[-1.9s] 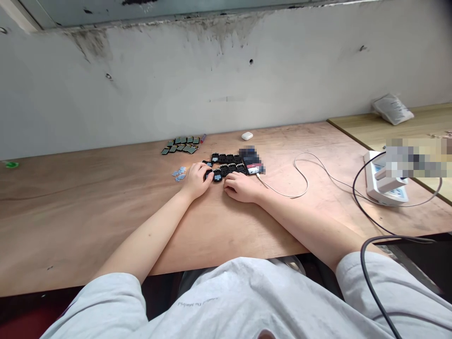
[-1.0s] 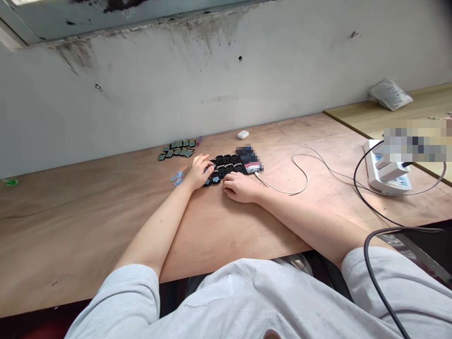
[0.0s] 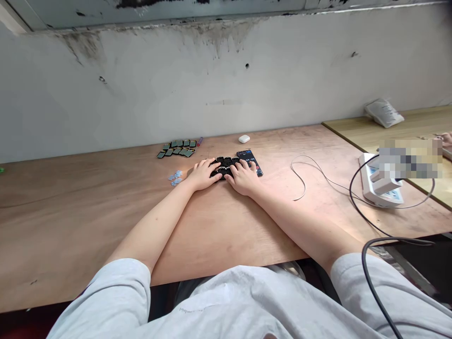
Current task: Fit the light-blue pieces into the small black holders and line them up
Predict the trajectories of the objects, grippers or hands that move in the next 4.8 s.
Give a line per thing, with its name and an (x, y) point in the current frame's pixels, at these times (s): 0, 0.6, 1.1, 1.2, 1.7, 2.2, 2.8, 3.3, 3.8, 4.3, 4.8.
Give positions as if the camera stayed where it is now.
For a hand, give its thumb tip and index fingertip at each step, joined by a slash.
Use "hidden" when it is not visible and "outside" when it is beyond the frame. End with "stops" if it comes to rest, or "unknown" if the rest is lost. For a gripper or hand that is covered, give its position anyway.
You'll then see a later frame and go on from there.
small black holder: (220, 171) (220, 177) (220, 179) (219, 178) (213, 182) stops
small black holder: hidden hidden hidden hidden hidden hidden hidden (212, 201) (220, 195) stops
small black holder: (227, 161) (229, 165) (227, 164) (228, 165) (220, 167) stops
left hand: (221, 175)/(221, 164) (220, 177)/(221, 166) (224, 182)/(222, 168) (225, 183)/(222, 168) (207, 162)/(208, 157) (196, 167)/(199, 163) (180, 175)/(182, 172) (175, 168)/(178, 169) (218, 192)/(218, 194) (217, 199)/(219, 200) (217, 200)/(221, 199)
right hand: (226, 175)/(231, 172) (237, 175)/(235, 174) (235, 175)/(236, 178) (235, 174)/(236, 178) (228, 174)/(233, 174) (229, 178)/(234, 177) (233, 181)/(237, 186) (218, 210)/(214, 206) (226, 200)/(224, 199) stops

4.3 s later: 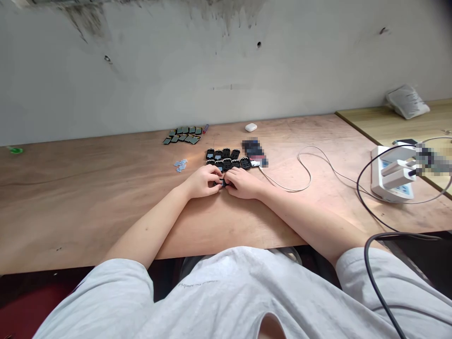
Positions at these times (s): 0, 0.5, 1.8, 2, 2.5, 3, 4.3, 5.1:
small black holder: (245, 163) (245, 163) (245, 163) (241, 166) (231, 175) (220, 185) (221, 183) (226, 182)
small black holder: (223, 183) (224, 182) (204, 152) (207, 153) stops
light-blue piece: (221, 181) (222, 182) hidden hidden (210, 156) stops
left hand: (220, 186)/(222, 186) (220, 186)/(224, 186) (205, 158)/(205, 159) (206, 159)/(208, 157) (183, 163)/(184, 157) (185, 163)/(186, 163) (186, 158)/(187, 160) (218, 185)/(225, 187)
right hand: (229, 187)/(228, 186) (230, 186)/(228, 185) (228, 180)/(224, 180) (231, 176)/(228, 174) (236, 166)/(242, 168) (222, 194)/(220, 190) (227, 188)/(222, 185) (230, 186)/(227, 183)

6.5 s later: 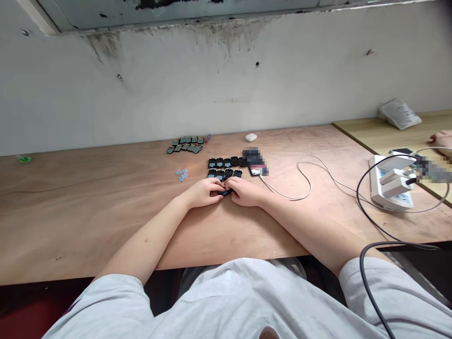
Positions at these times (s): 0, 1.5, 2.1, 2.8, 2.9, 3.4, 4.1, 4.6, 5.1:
small black holder: (211, 173) (211, 173) (211, 173) (211, 173) (211, 173) (219, 177) stops
small black holder: (226, 191) (227, 190) (226, 190) (202, 173) (204, 174) (210, 177) stops
light-blue piece: hidden hidden hidden (201, 175) (203, 176) (211, 179) stops
left hand: (221, 197)/(227, 193) (221, 195)/(226, 195) (221, 194)/(228, 194) (204, 176)/(203, 175) (206, 177)/(205, 175) (213, 180)/(211, 178) (212, 180)/(213, 176) (210, 177)/(210, 174) (187, 170)/(184, 170)
right hand: (235, 193)/(226, 192) (232, 193)/(227, 194) (233, 192)/(226, 193) (235, 181)/(233, 180) (235, 181)/(233, 181) (235, 181)/(235, 180) (230, 186)/(229, 182) (230, 186)/(228, 176) (235, 174)/(238, 170)

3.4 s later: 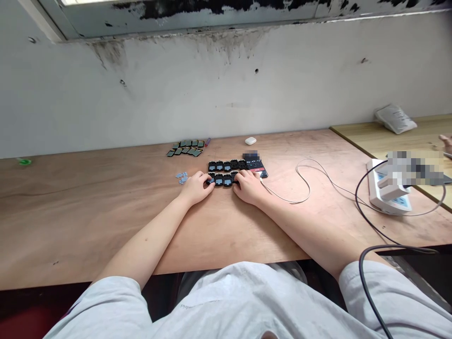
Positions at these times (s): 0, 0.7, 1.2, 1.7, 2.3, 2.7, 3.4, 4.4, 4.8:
left hand: (213, 183)/(211, 181) (212, 183)/(213, 179) (210, 180)/(210, 177) (187, 174)/(184, 174) stops
right hand: (235, 184)/(235, 183) (230, 190)/(229, 185) (230, 189)/(228, 179) (235, 177)/(237, 173) (234, 178)/(239, 176) stops

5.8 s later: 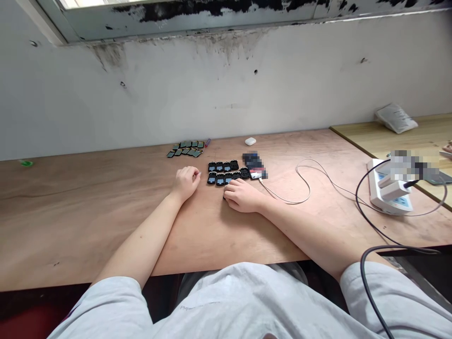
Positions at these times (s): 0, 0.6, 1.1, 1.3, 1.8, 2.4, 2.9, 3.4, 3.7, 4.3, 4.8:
small black holder: (225, 196) (226, 195) (225, 194) (225, 194) (227, 193) (224, 191) (229, 188) (230, 188) (231, 190) (229, 189) (206, 164)
light-blue piece: hidden hidden hidden hidden hidden (223, 183) (227, 186) hidden hidden hidden (204, 166)
left hand: (199, 174)/(198, 177) (211, 183)/(213, 185) (219, 188)/(221, 190) (223, 191)/(224, 193) (227, 196)/(229, 196) (222, 187)/(224, 188) (226, 194)/(228, 194) (227, 195)/(229, 196) (224, 199)/(231, 197) (225, 197)/(231, 194) (206, 171)/(206, 168)
right hand: (228, 199)/(229, 200) (232, 196)/(227, 197) (229, 198)/(225, 199) (228, 198)/(226, 199) (226, 201)/(228, 199) (228, 199)/(230, 198) (228, 199)/(233, 197) (228, 197)/(234, 197) (230, 197)/(236, 198) (231, 196)/(236, 195) (234, 181)/(233, 179)

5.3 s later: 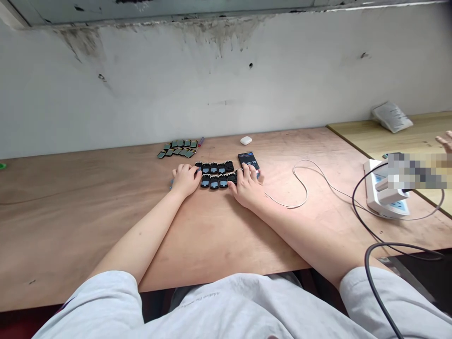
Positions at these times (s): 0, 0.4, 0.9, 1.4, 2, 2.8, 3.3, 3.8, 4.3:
small black holder: hidden hidden hidden (216, 203) (217, 199) (218, 199) (220, 199) (219, 200) (214, 183)
light-blue piece: hidden hidden hidden (177, 185) (215, 195) (217, 198) (215, 193) (214, 189) (213, 184)
left hand: (200, 172)/(199, 170) (196, 176)/(201, 167) (168, 180)/(172, 176) (175, 178)/(174, 181) (214, 196)/(217, 194) (215, 206)/(221, 204) (214, 205)/(222, 201) (215, 204)/(222, 200) (205, 189)/(208, 186)
right hand: (229, 182)/(236, 173) (229, 184)/(237, 174) (227, 187)/(235, 183) (219, 213)/(218, 208) (224, 205)/(223, 203) (224, 204)/(223, 202) (224, 204)/(222, 201) (224, 203)/(222, 202) (225, 194)/(221, 190)

